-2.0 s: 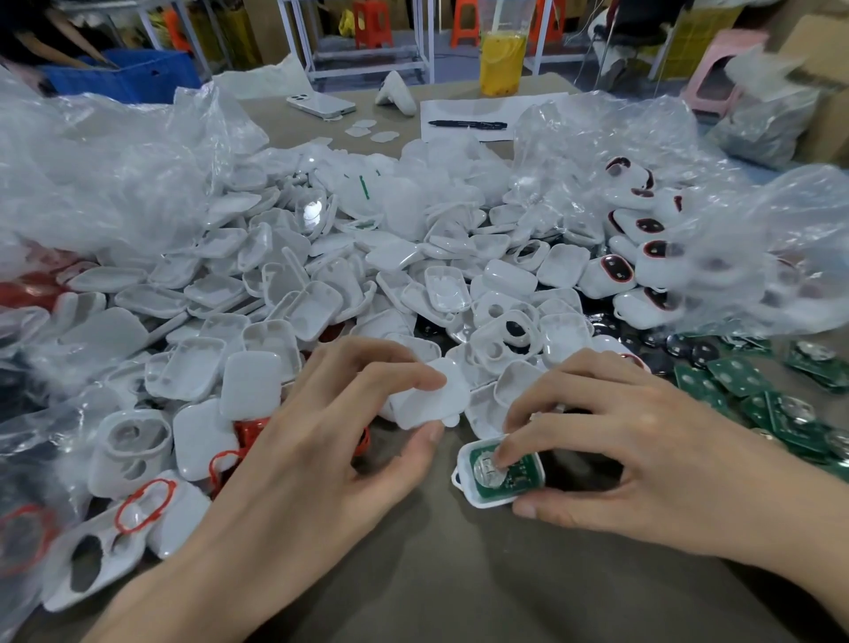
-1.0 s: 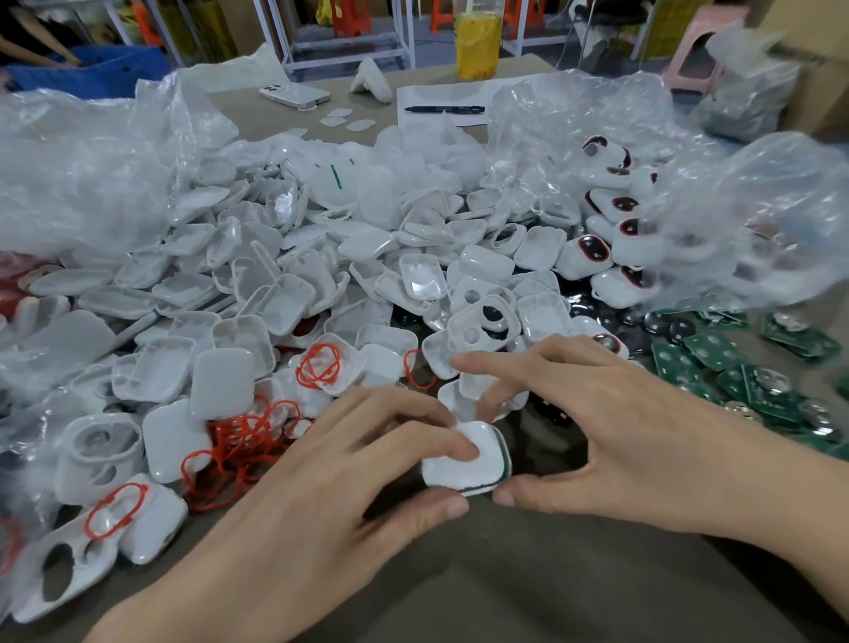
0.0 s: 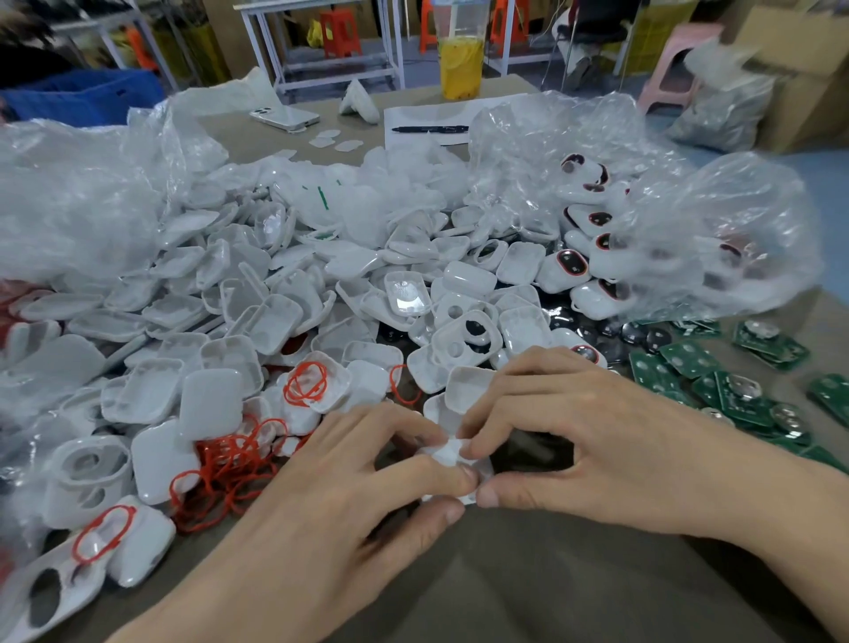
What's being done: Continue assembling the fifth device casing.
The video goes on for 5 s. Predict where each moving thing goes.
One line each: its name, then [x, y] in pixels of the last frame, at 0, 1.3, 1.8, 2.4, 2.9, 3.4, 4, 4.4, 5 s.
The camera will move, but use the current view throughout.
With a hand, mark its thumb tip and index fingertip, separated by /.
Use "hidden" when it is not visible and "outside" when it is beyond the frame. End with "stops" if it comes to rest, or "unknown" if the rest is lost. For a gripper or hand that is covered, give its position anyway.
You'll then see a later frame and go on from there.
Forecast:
white casing with green circuit board: [459, 477] [452, 486] [452, 486] [444, 480] [444, 482] [443, 482] [440, 484] [446, 482] [448, 486]
white plastic casing cover: [452, 469] [450, 477] [426, 455] [352, 395] [364, 405] [373, 412] [361, 424] hidden hidden
left hand: [457, 507]/[470, 491] [450, 511]/[465, 475] [427, 483]/[440, 429] [356, 423]/[360, 376] [371, 435]/[374, 382] [380, 443]/[382, 387] [375, 440]/[373, 398] [438, 495]/[440, 459] [448, 498]/[441, 479]
right hand: [473, 497]/[469, 469] [478, 420]/[457, 407] [501, 395]/[464, 380] [467, 510]/[450, 494] [469, 517]/[454, 500] [483, 529]/[471, 453] [473, 518]/[458, 454] [468, 518]/[454, 449] [464, 525]/[462, 457]

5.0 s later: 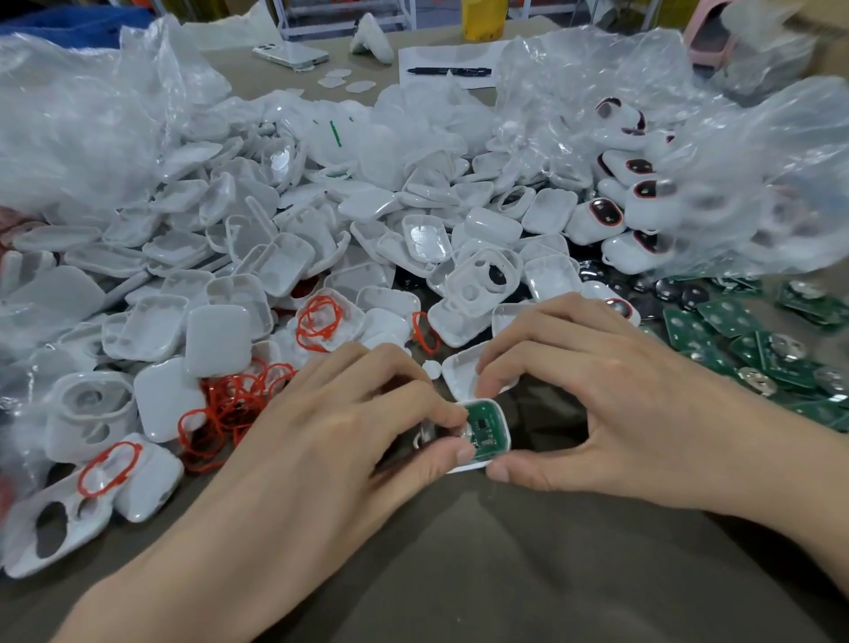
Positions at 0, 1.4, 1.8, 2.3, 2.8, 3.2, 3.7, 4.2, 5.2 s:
white casing with green circuit board: [468, 435] [428, 363] [422, 363] [413, 356] [408, 355] [411, 357] [420, 363] [427, 363] [432, 365]
left hand: [471, 445]/[460, 429] [439, 364]/[452, 338] [427, 365]/[451, 337] [413, 359]/[437, 334] [419, 360]/[430, 335] [420, 370]/[431, 341] [430, 351]/[443, 348] [427, 372]/[447, 346] [431, 371]/[454, 341]
right hand: [486, 473]/[482, 407] [459, 359]/[463, 347] [456, 366]/[454, 337] [449, 396]/[430, 325] [452, 387]/[426, 311] [451, 342]/[424, 312] [453, 368]/[441, 332] [451, 368]/[448, 336] [447, 361]/[468, 348]

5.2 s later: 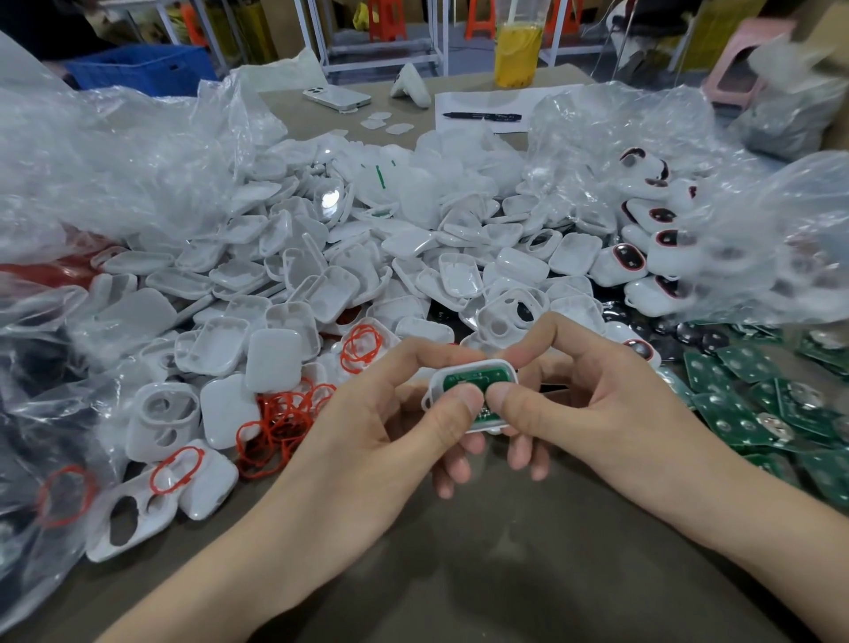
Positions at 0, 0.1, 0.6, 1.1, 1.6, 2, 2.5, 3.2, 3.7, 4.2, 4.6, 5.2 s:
white casing with green circuit board: [474, 396] [472, 397] [490, 388] [485, 411] [494, 469] [492, 494] [478, 476] [470, 446] [474, 449] [482, 442] stops
left hand: [474, 401]/[494, 375] [474, 399]/[494, 376] [488, 420]/[495, 364] [482, 444]/[473, 417] [494, 500]/[483, 472] [502, 522]/[473, 494] [487, 500]/[466, 477] [474, 477]/[460, 450] [478, 480]/[450, 459] [482, 476]/[458, 455] [478, 469]/[450, 455] [476, 463]/[451, 447]
right hand: [488, 394]/[506, 382] [488, 394]/[507, 381] [497, 380]/[522, 373] [509, 401]/[507, 395] [538, 339]/[515, 359] [531, 387]/[508, 393] [538, 383]/[499, 372] [492, 477]/[490, 446] [500, 496]/[499, 459] [494, 495]/[492, 407] [490, 490]/[490, 420] [496, 499]/[487, 404]

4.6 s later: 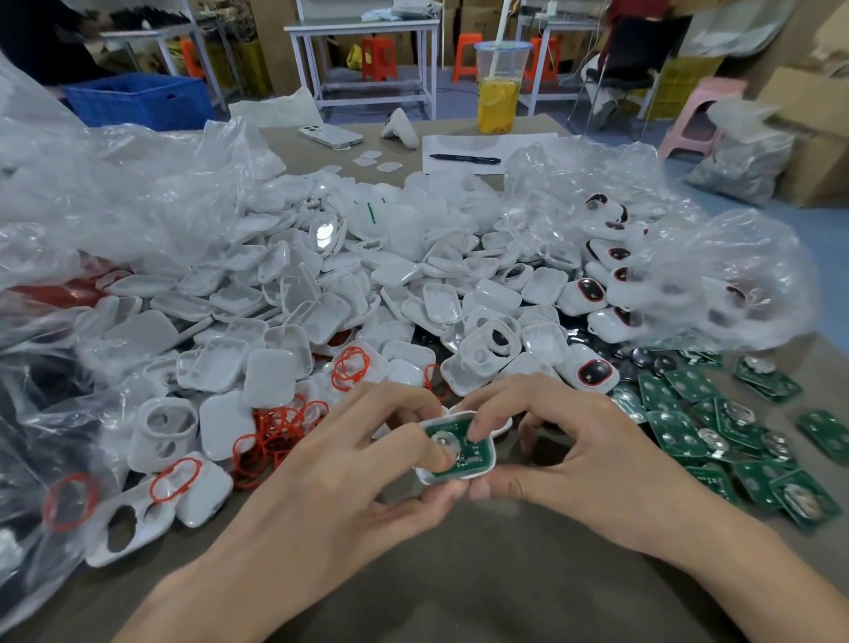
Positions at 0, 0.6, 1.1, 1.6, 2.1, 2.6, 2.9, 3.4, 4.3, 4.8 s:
white casing with green circuit board: [455, 447] [452, 445] [456, 441] [455, 435] [455, 437] [453, 438] [454, 465] [455, 476] stops
left hand: [455, 475]/[431, 463] [453, 470]/[432, 456] [457, 469]/[432, 454] [451, 458]/[437, 444] [457, 468]/[445, 434] [465, 471]/[449, 417] [460, 493]/[442, 471] [450, 469]/[438, 457] [389, 404]/[398, 387] [394, 393]/[413, 388]
right hand: [465, 492]/[466, 432] [469, 498]/[463, 417] [471, 496]/[464, 400] [466, 471]/[470, 433] [474, 477]/[471, 424] [475, 481]/[471, 432] [469, 504]/[471, 462] [487, 452]/[472, 432] [473, 387]/[450, 343] [444, 379]/[434, 373]

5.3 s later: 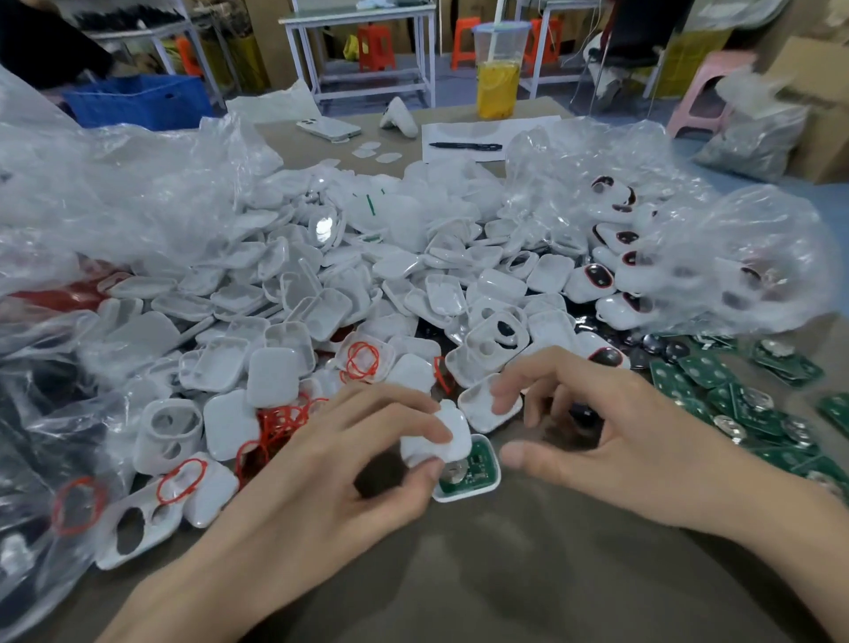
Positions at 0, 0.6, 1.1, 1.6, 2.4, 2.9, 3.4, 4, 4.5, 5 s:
white casing with green circuit board: [464, 469] [472, 465] [472, 465] [468, 467] [465, 472] [470, 473] [471, 475] [466, 479] [417, 411] [435, 396]
white plastic casing cover: [436, 435] [459, 463] [464, 462] [463, 464] [461, 466] [467, 467] [467, 466] [463, 469] [415, 402] [434, 389]
left hand: [438, 469]/[449, 446] [462, 495]/[472, 472] [466, 498]/[479, 485] [464, 494]/[474, 488] [466, 498]/[473, 496] [474, 497]/[480, 503] [473, 502]/[473, 501] [466, 512]/[486, 483] [420, 438]/[436, 399] [423, 401]/[443, 391]
right hand: [504, 457]/[484, 393] [491, 510]/[459, 411] [484, 499]/[459, 422] [483, 496]/[470, 446] [488, 478]/[469, 466] [480, 466]/[475, 462] [494, 461]/[472, 444] [467, 504]/[482, 478] [422, 437]/[442, 413] [437, 424]/[466, 402]

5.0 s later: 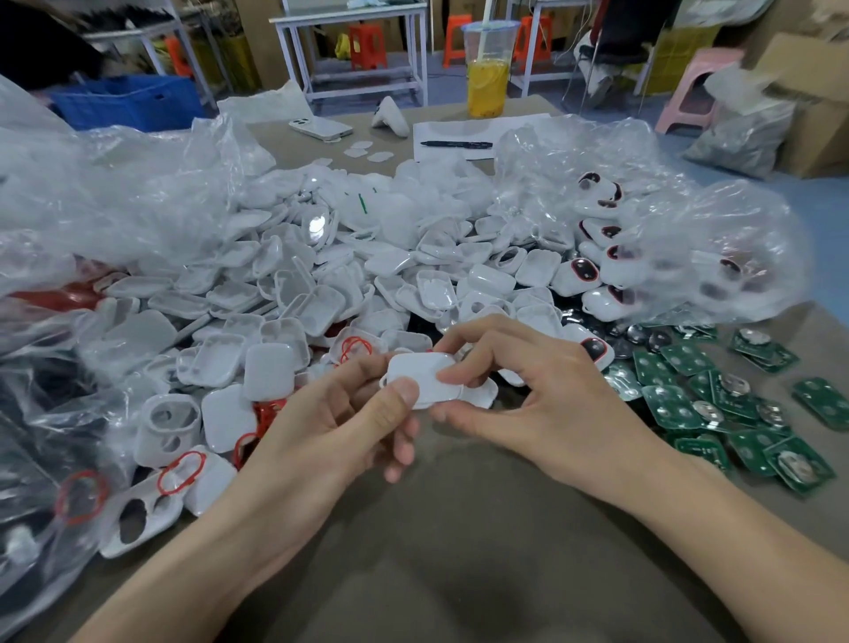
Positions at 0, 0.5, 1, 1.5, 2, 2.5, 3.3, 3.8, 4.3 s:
white casing with green circuit board: [423, 383] [422, 385] [420, 376] [423, 380] [423, 381] [425, 379] [432, 368] [431, 370] [425, 369]
white plastic casing cover: [423, 378] [422, 381] [420, 372] [423, 376] [423, 377] [425, 374] [432, 363] [431, 364] [424, 365]
left hand: [413, 388]/[433, 379] [409, 392]/[426, 373] [415, 383]/[420, 360] [416, 393]/[420, 375] [418, 395]/[425, 370] [412, 392]/[428, 363] [431, 377]/[436, 355] [423, 368]/[433, 356] [416, 357]/[429, 348]
right hand: [427, 411]/[453, 389] [430, 413]/[449, 393] [427, 386]/[427, 344] [423, 386]/[439, 367] [438, 381]/[444, 368] [441, 379]/[448, 367] [451, 356]/[445, 342] [445, 356]/[450, 342] [429, 371]/[433, 341]

